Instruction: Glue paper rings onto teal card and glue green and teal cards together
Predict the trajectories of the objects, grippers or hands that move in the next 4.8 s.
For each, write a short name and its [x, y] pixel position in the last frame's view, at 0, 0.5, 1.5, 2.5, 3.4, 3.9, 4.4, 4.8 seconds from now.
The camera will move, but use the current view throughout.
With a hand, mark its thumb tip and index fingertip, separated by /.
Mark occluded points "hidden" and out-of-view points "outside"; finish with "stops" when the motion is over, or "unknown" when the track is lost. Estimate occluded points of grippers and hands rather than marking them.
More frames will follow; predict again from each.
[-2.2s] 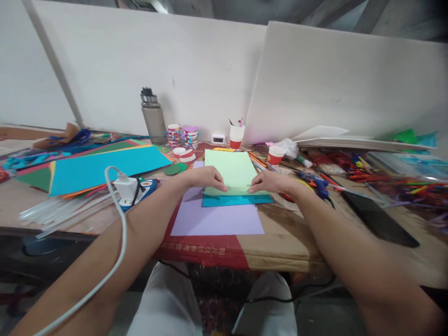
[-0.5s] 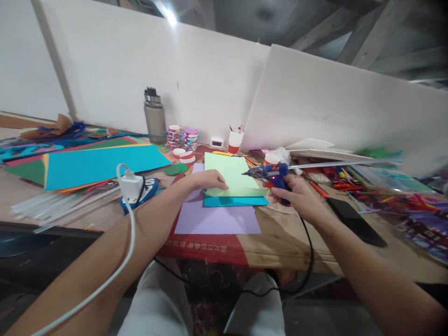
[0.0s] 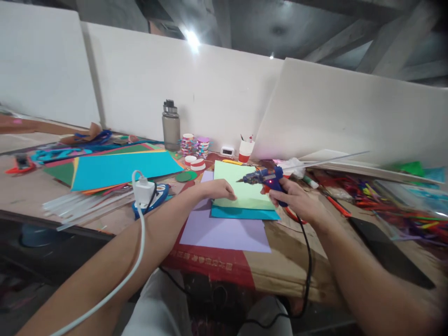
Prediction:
blue hot glue gun: [270, 179] [272, 195] [292, 201] [291, 204] [303, 207] [288, 204] [295, 205] [272, 203]
right hand: [270, 191]/[269, 190] [272, 203]/[276, 207] [292, 211]/[292, 209] [290, 211]/[293, 212] [301, 215]/[301, 212] [289, 213]/[289, 214] [294, 214]/[293, 211] [276, 212]/[278, 213]

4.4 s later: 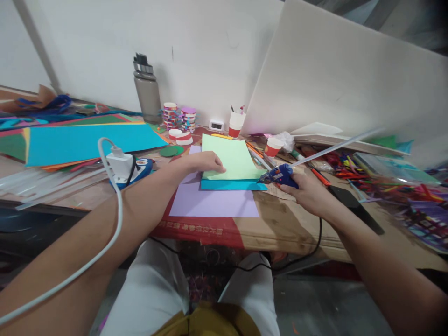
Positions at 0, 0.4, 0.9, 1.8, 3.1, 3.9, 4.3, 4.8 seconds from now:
blue hot glue gun: [281, 175] [260, 173] [242, 174] [235, 174] [225, 174] [253, 176] [276, 177] [286, 177]
left hand: [224, 172]/[217, 175] [224, 173]/[218, 175] [218, 177]/[219, 178] [216, 171]/[213, 173] stops
right hand: [280, 184]/[278, 182] [263, 183]/[264, 184] [243, 185]/[243, 182] [237, 185]/[238, 182] [228, 185]/[226, 181] [254, 187]/[259, 189] [275, 187]/[278, 188] [283, 185]/[288, 188]

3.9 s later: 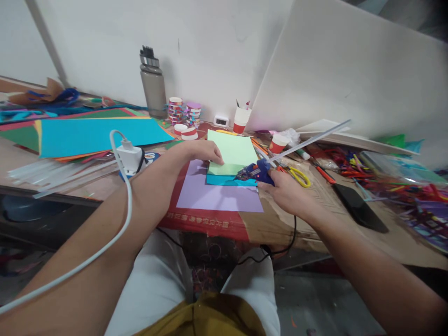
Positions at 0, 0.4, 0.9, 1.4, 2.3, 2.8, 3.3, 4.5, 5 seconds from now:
blue hot glue gun: [258, 172] [281, 173] [292, 174] [291, 173] [296, 175] [275, 171] hidden [235, 170] [251, 171]
right hand: [260, 182]/[264, 185] [281, 183]/[283, 185] [289, 182]/[293, 185] [289, 181]/[292, 182] [294, 185]/[300, 189] [276, 181]/[280, 183] unknown

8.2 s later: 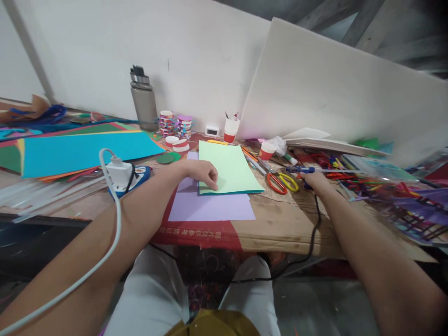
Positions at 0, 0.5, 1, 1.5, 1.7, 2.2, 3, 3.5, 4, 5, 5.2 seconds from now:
left hand: [216, 191]/[211, 187] [216, 193]/[209, 186] [214, 195]/[208, 187] [227, 179]/[223, 169] [229, 185]/[220, 167] stops
right hand: [299, 174]/[302, 175] [241, 167]/[243, 158] [223, 177]/[225, 163] [223, 174]/[220, 166] [228, 171]/[229, 162] [227, 175]/[229, 165] unknown

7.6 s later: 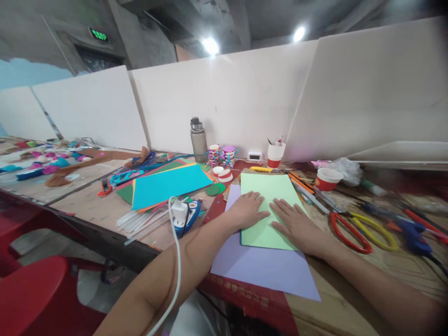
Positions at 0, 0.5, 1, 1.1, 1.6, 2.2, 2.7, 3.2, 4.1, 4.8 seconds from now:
light green card: [270, 207] [270, 207] [270, 207] [275, 203] hidden hidden [266, 173] [255, 170] [229, 132] [244, 175]
large teal card: hidden hidden hidden hidden [332, 168] [341, 162] [243, 163] hidden hidden [265, 93]
lavender paper sheet: [260, 259] [260, 259] [260, 259] [260, 259] [260, 259] [262, 219] [269, 223] [277, 228] [291, 189] [306, 227]
small teal card: hidden hidden hidden hidden hidden [284, 201] [284, 201] [284, 201] [278, 210] [306, 187]
left hand: [270, 214]/[264, 200] [260, 195]/[256, 189] [248, 183]/[245, 178] [247, 181]/[245, 178] [252, 193]/[240, 179] [241, 185]/[235, 168] unknown
right hand: [271, 225]/[270, 206] [273, 220]/[271, 202] [264, 250]/[257, 220] [267, 238]/[260, 218] [388, 166]/[386, 190] [408, 164]/[396, 186] [294, 207]/[283, 198] [299, 202]/[286, 193] [275, 210]/[282, 186] unknown

